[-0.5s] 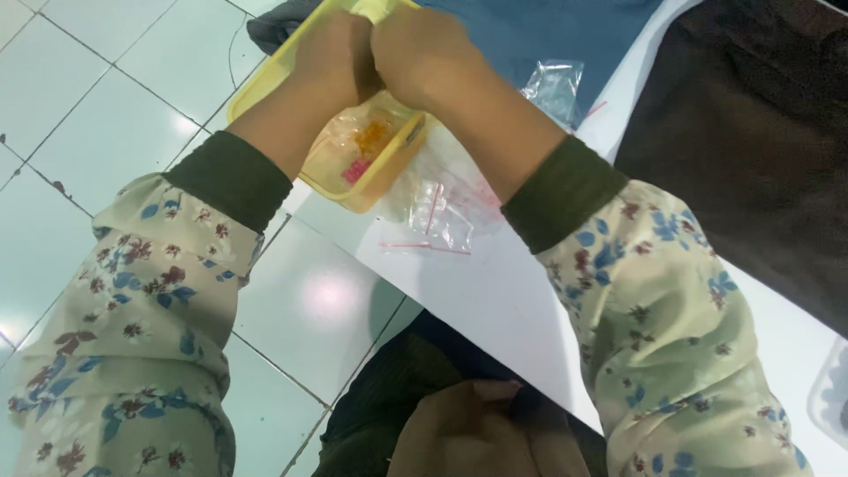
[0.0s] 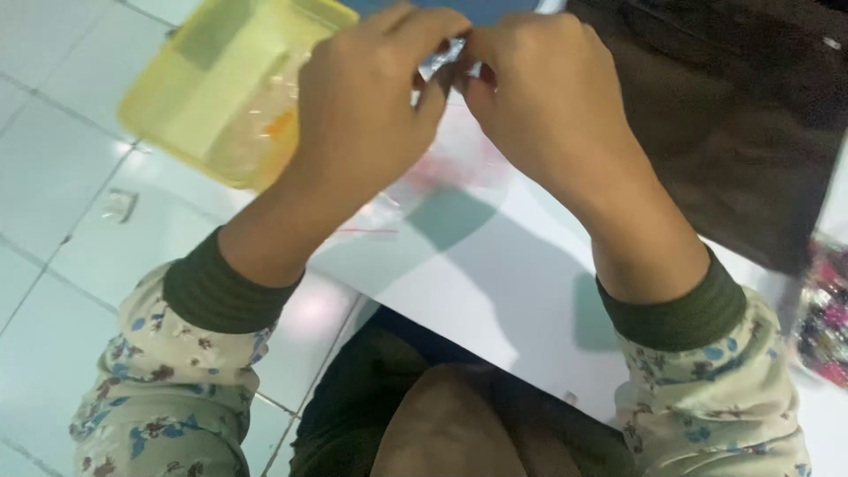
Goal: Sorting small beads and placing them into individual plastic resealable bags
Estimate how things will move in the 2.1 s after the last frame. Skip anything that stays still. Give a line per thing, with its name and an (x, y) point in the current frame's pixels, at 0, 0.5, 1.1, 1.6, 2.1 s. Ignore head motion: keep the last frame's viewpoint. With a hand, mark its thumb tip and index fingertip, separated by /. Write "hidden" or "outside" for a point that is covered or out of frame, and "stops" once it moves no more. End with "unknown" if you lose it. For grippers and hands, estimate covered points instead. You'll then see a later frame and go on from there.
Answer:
left hand: (424, 80)/(462, 34) (794, 260)/(819, 254) (833, 325)/outside outside outside
right hand: (492, 79)/(482, 80) outside outside outside outside

